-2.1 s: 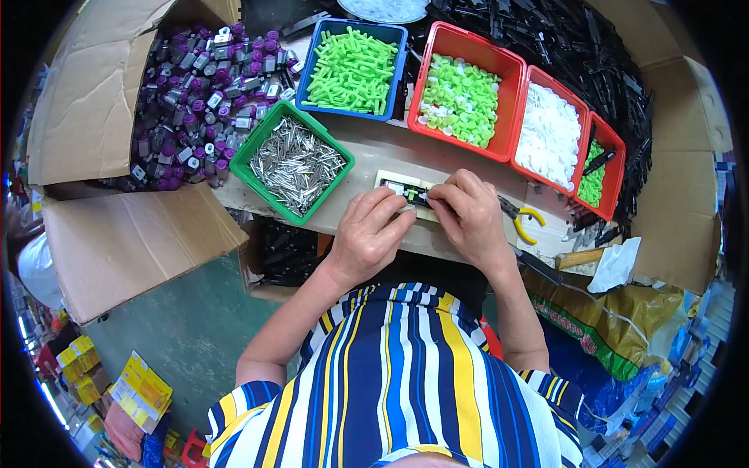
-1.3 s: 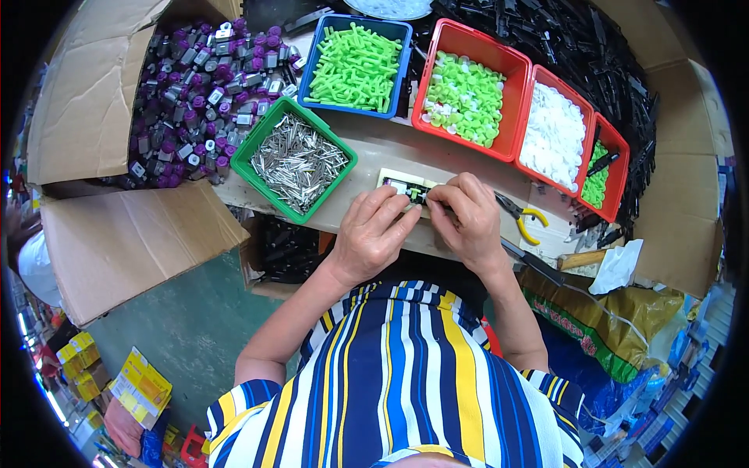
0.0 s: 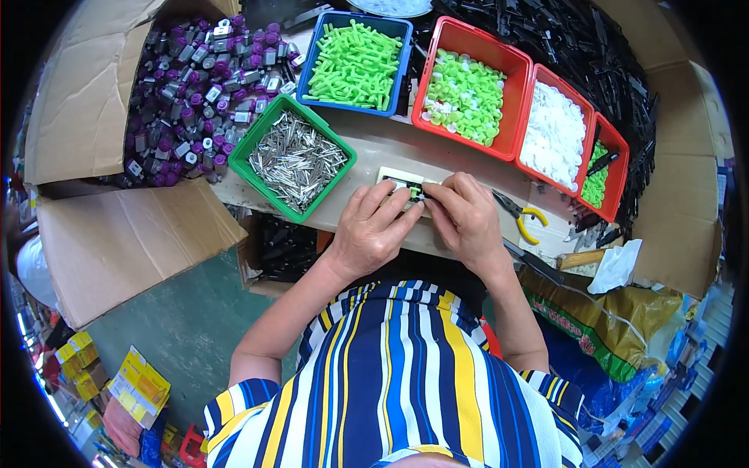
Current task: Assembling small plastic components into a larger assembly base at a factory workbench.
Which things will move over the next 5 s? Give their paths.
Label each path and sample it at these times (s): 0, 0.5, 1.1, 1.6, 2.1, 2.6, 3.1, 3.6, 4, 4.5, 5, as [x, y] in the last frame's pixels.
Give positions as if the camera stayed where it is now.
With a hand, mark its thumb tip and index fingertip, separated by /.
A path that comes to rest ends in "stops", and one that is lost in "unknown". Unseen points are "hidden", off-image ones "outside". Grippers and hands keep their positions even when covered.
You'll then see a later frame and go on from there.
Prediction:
small green plastic gear: hidden hidden hidden hidden [575, 183] [556, 172] [450, 188] [438, 185] [464, 182] [459, 202] [466, 213]
thin metal pin: hidden hidden hidden hidden [276, 154] [347, 170] [436, 196] hidden hidden hidden hidden
left hand: [402, 224]/[417, 204] [406, 217]/[417, 205] [303, 168]/[301, 153] [281, 159]/[277, 155] [271, 156]/[264, 155] [361, 181]/[355, 178] [428, 203]/[419, 200] [411, 194]/[405, 193] [444, 193]/[431, 189] [446, 202]/[435, 197] [469, 231]/[454, 204]
right hand: [433, 204]/[430, 186] [431, 203]/[430, 188] [601, 183]/[602, 179] [595, 182]/[598, 180] [580, 184]/[581, 179] [559, 180]/[561, 179] [458, 199]/[469, 196] [444, 195]/[456, 190] [477, 179]/[472, 174] [469, 197]/[468, 190] [474, 221]/[476, 218]

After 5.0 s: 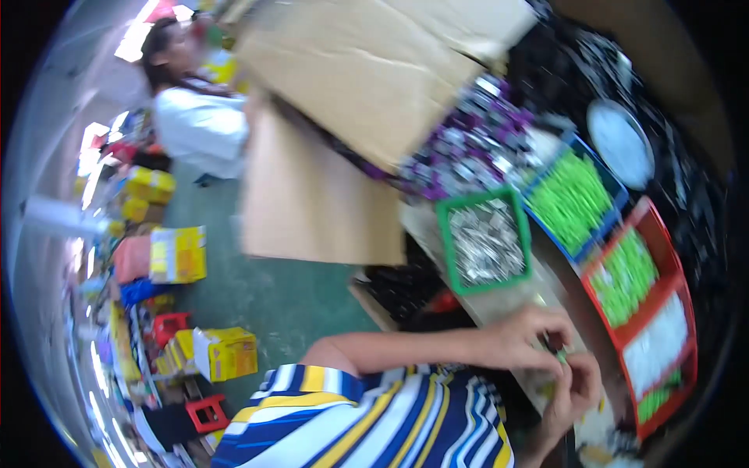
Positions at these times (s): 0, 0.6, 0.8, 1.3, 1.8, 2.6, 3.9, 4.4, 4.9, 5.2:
small green plastic gear: [562, 356] [539, 370] [539, 372] [539, 366] [557, 344] [545, 326] [545, 324] [543, 325] [550, 329] [550, 329]
left hand: [556, 371]/[560, 345] [525, 379]/[541, 352] [524, 382]/[539, 356] [526, 374]/[538, 352] [528, 348]/[546, 320] [515, 334]/[538, 329] [520, 333]/[537, 327] [517, 333]/[535, 329] [514, 332]/[533, 330] [514, 326]/[531, 324]
right hand: [562, 365]/[565, 363] [538, 374]/[544, 371] [537, 375]/[543, 372] [538, 368]/[545, 366] [552, 350]/[557, 348] [547, 336]/[553, 331] [551, 337]/[557, 325] [552, 339]/[555, 324] [571, 348]/[578, 325] [655, 377]/[662, 369]

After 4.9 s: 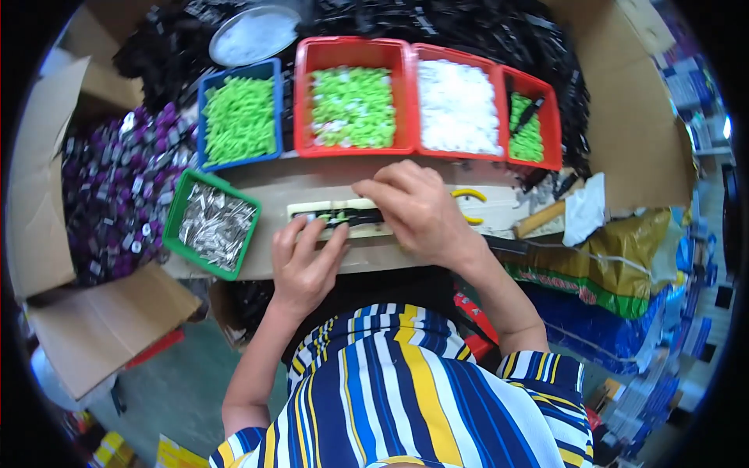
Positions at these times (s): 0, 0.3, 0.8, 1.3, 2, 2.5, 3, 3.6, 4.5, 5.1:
gray plastic cylinder part: hidden hidden hidden hidden [519, 197] [507, 188] [505, 194] [497, 192] [499, 194] [496, 181]
green plastic rod: hidden hidden hidden hidden hidden hidden hidden [232, 82] [252, 68] [268, 58]
left hand: [339, 248]/[344, 231] [334, 243]/[338, 228] [338, 244]/[341, 227] [322, 246]/[328, 231] [222, 218]/[216, 205] [241, 135]/[239, 119] [262, 114]/[264, 100] [232, 86]/[222, 84] [238, 36]/[239, 30] [254, 62]/[249, 57]
right hand: [390, 206]/[368, 186] [518, 136]/[517, 125] [523, 107]/[542, 121] [529, 110]/[542, 109] [527, 202]/[525, 194] [517, 193]/[516, 183] [514, 200]/[514, 191] [507, 197]/[507, 187] [507, 198]/[509, 191] [502, 188]/[502, 175]

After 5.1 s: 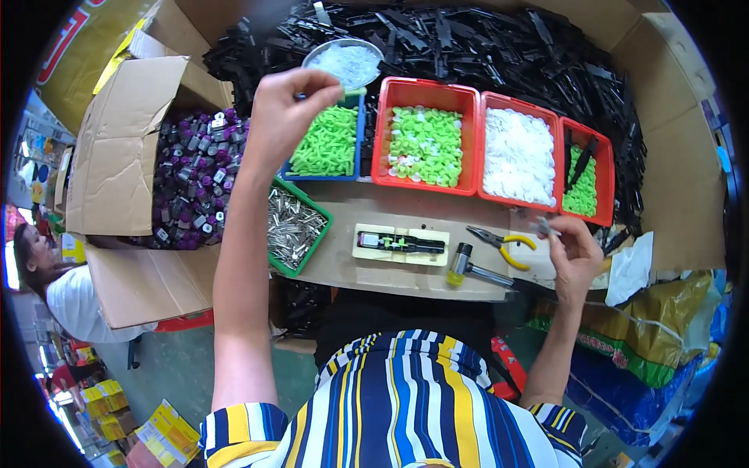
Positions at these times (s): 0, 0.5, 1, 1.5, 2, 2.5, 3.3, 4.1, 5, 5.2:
gray plastic cylinder part: [544, 228] [454, 227] [444, 230] [430, 243] [426, 243] [429, 243] [425, 246] [429, 243] [428, 245] [422, 245]
green plastic rod: [350, 92] [412, 221] [413, 223] [407, 237] hidden hidden hidden [409, 239] [408, 242] [403, 243]
small translucent plastic cap: [362, 91] [426, 222] [426, 225] hidden hidden hidden hidden hidden hidden hidden
left hand: [337, 94]/[333, 89] [400, 223]/[398, 213] [402, 226]/[401, 218] [409, 237]/[407, 233] [400, 235]/[400, 228] [403, 236]/[405, 228] [402, 243]/[402, 234] [397, 266]/[400, 249] stops
right hand: [549, 236]/[549, 223] [473, 234]/[476, 222] [465, 240]/[467, 230] [453, 256]/[452, 244] [436, 259]/[439, 234] [435, 261]/[442, 239] [436, 264]/[442, 241] [443, 259]/[446, 239] [438, 262]/[440, 242] [435, 262]/[436, 243]

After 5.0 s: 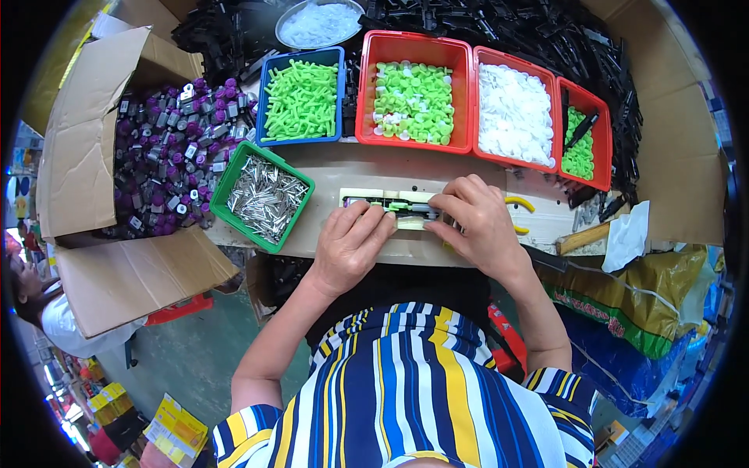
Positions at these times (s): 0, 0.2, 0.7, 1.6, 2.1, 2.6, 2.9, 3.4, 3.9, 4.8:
long black plastic cover: [565, 110] [565, 110] [565, 110] [565, 110] [565, 110] [565, 110] [565, 110] [580, 117] [420, 209] [395, 208]
left hand: [386, 232]/[390, 216] [386, 232]/[390, 217] [387, 231]/[390, 217] [390, 226]/[393, 211] [397, 213]/[400, 202] [394, 216]/[400, 204] [386, 213]/[388, 196] [348, 206]/[347, 193] [398, 213]/[399, 183] [318, 223]/[306, 197]
right hand: [433, 227]/[435, 205] [430, 227]/[431, 207] [434, 226]/[437, 204] [436, 222]/[433, 211] [433, 222]/[432, 210] [433, 222]/[435, 200] [564, 131]/[570, 123] [582, 122]/[588, 123] [447, 221]/[447, 208] [415, 225]/[418, 200]

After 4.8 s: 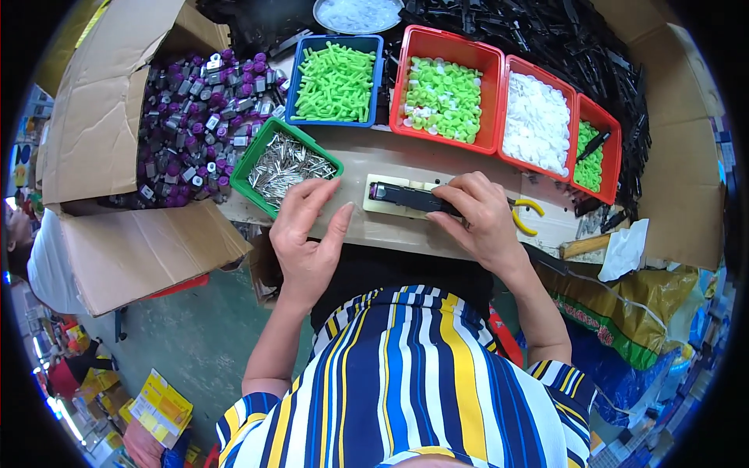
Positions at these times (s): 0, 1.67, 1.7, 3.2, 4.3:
mallet with yellow tip and black handle: [530, 252] [506, 250] [511, 252] [450, 222] [485, 244]
left hand: [343, 207]/[334, 180] [409, 212]/[416, 197] [409, 212]/[415, 197] [427, 236]/[429, 215] [398, 220]/[402, 199]
right hand: [434, 217]/[439, 193] [500, 262]/[506, 249] [502, 262]/[508, 249] [453, 226]/[471, 219] [478, 242]/[499, 243]

